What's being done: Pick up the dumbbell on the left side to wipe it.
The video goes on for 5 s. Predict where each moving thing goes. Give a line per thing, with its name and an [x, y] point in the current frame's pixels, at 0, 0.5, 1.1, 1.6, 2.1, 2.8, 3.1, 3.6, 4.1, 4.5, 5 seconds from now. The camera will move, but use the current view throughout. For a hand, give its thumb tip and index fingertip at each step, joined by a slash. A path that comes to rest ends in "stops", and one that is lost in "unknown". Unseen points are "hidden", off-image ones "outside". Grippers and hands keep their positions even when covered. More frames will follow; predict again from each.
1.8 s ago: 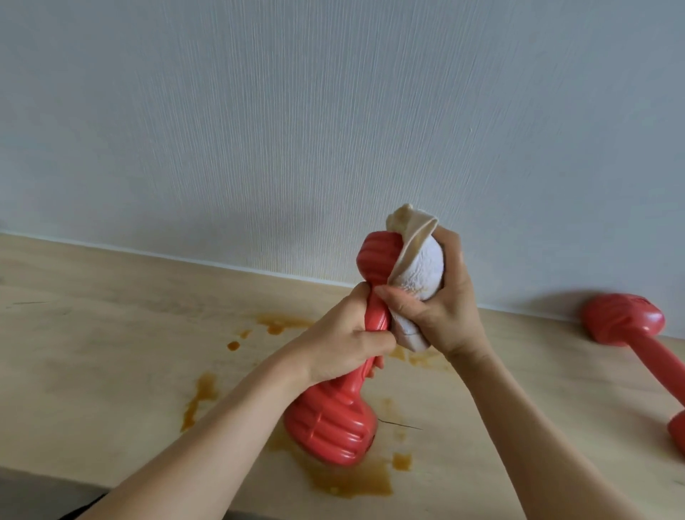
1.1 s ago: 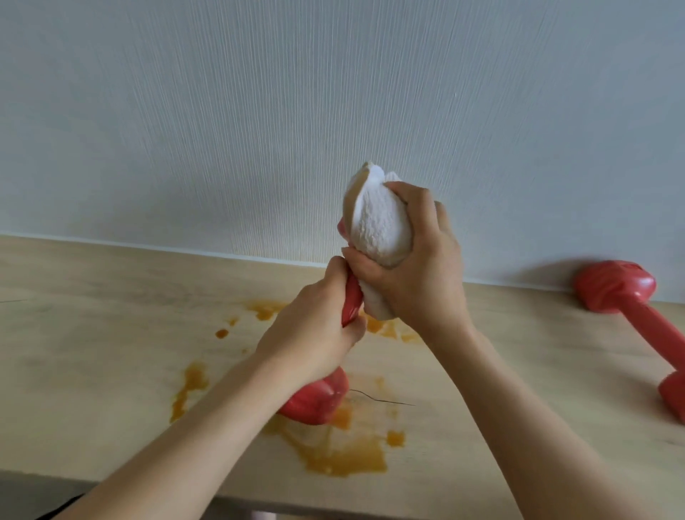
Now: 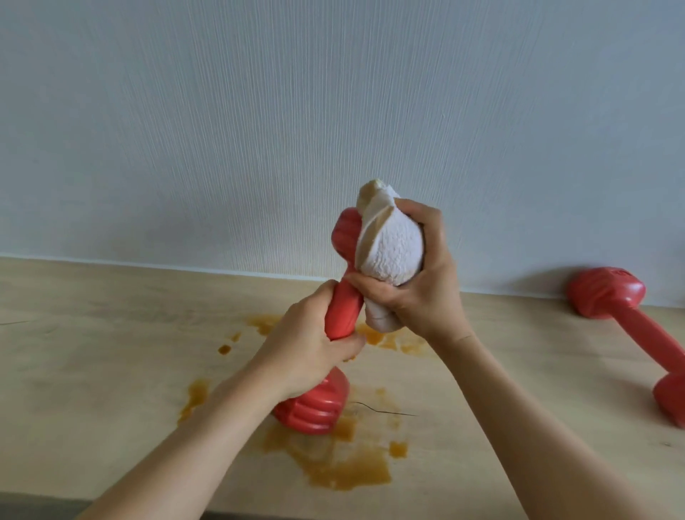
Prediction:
red dumbbell: [339, 319] [343, 309] [352, 323] [333, 318] [340, 311] [353, 318] [343, 310] [335, 306] [323, 278] [322, 300] [354, 325]
white towel: [387, 247] [361, 234] [395, 250] [374, 284] [408, 283] [448, 308] [434, 306] [431, 306] [460, 265] [447, 238] [468, 305]
left hand: [369, 333]/[354, 306] [362, 308]/[338, 311] [397, 339]/[379, 310] [376, 341]/[353, 309] [376, 321]/[345, 303] [366, 340]/[354, 308] [357, 329]/[346, 284] [327, 284]/[346, 303] [334, 230]/[332, 240] [363, 278]/[355, 278] [390, 322]/[386, 302]
right hand: [346, 275]/[391, 207] [335, 275]/[371, 202] [365, 275]/[396, 201] [385, 238]/[347, 246] [398, 236]/[386, 258] [426, 224]/[397, 222] [431, 226]/[402, 218] [418, 242]/[402, 248] [494, 194]/[477, 225] [444, 203]/[408, 184] [429, 233]/[421, 244]

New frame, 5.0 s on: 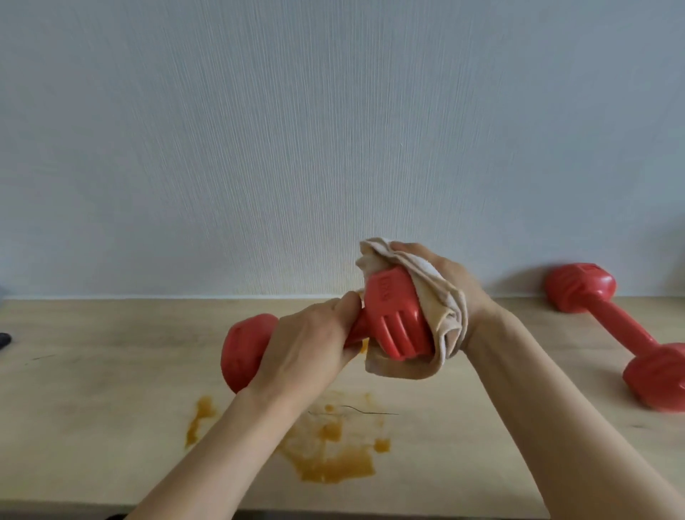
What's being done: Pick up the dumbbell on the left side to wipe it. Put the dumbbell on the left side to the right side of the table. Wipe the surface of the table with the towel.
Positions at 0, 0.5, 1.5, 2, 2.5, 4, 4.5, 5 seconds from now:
red dumbbell: [332, 335] [326, 280] [480, 282] [549, 330] [551, 335] [556, 326] stops
white towel: [428, 309] [420, 325] [640, 289] [671, 294] [666, 301] [440, 375] [417, 355] [312, 321]
left hand: [364, 330]/[358, 312] [348, 262]/[338, 268] [509, 226]/[501, 251] [574, 313]/[580, 317] [590, 322]/[573, 327] [493, 404]/[478, 357] [459, 366]/[455, 338] [355, 325]/[345, 308]
right hand: [390, 249]/[382, 259] [414, 256]/[387, 278] [663, 236]/[623, 264] outside/[678, 276] outside/[668, 278] [513, 357]/[497, 338] [478, 333]/[475, 318] [479, 333]/[475, 322]

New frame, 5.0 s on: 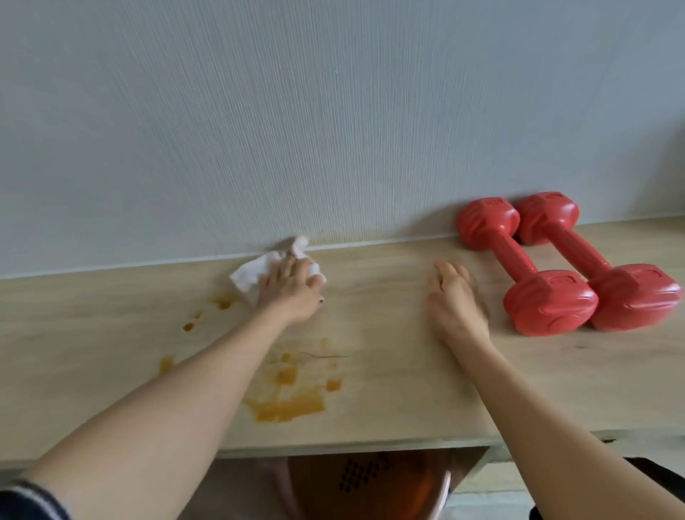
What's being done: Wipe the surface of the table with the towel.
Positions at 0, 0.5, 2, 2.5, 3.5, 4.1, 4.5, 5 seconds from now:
white towel: [274, 276] [273, 298] [250, 301] [203, 308] [202, 309] [188, 375] [174, 385] [309, 398]
left hand: [316, 276]/[308, 260] [312, 302]/[311, 283] [282, 304]/[284, 277] [228, 304]/[221, 278] [228, 291]/[223, 271] [215, 358]/[227, 323] [193, 368]/[205, 326] [350, 396]/[351, 350]
right hand: [436, 272]/[435, 262] [433, 281]/[423, 280] [320, 282]/[317, 279] [317, 282]/[316, 272] [315, 280]/[316, 269] [320, 277]/[317, 264] [374, 301]/[365, 285] [385, 317]/[374, 301]

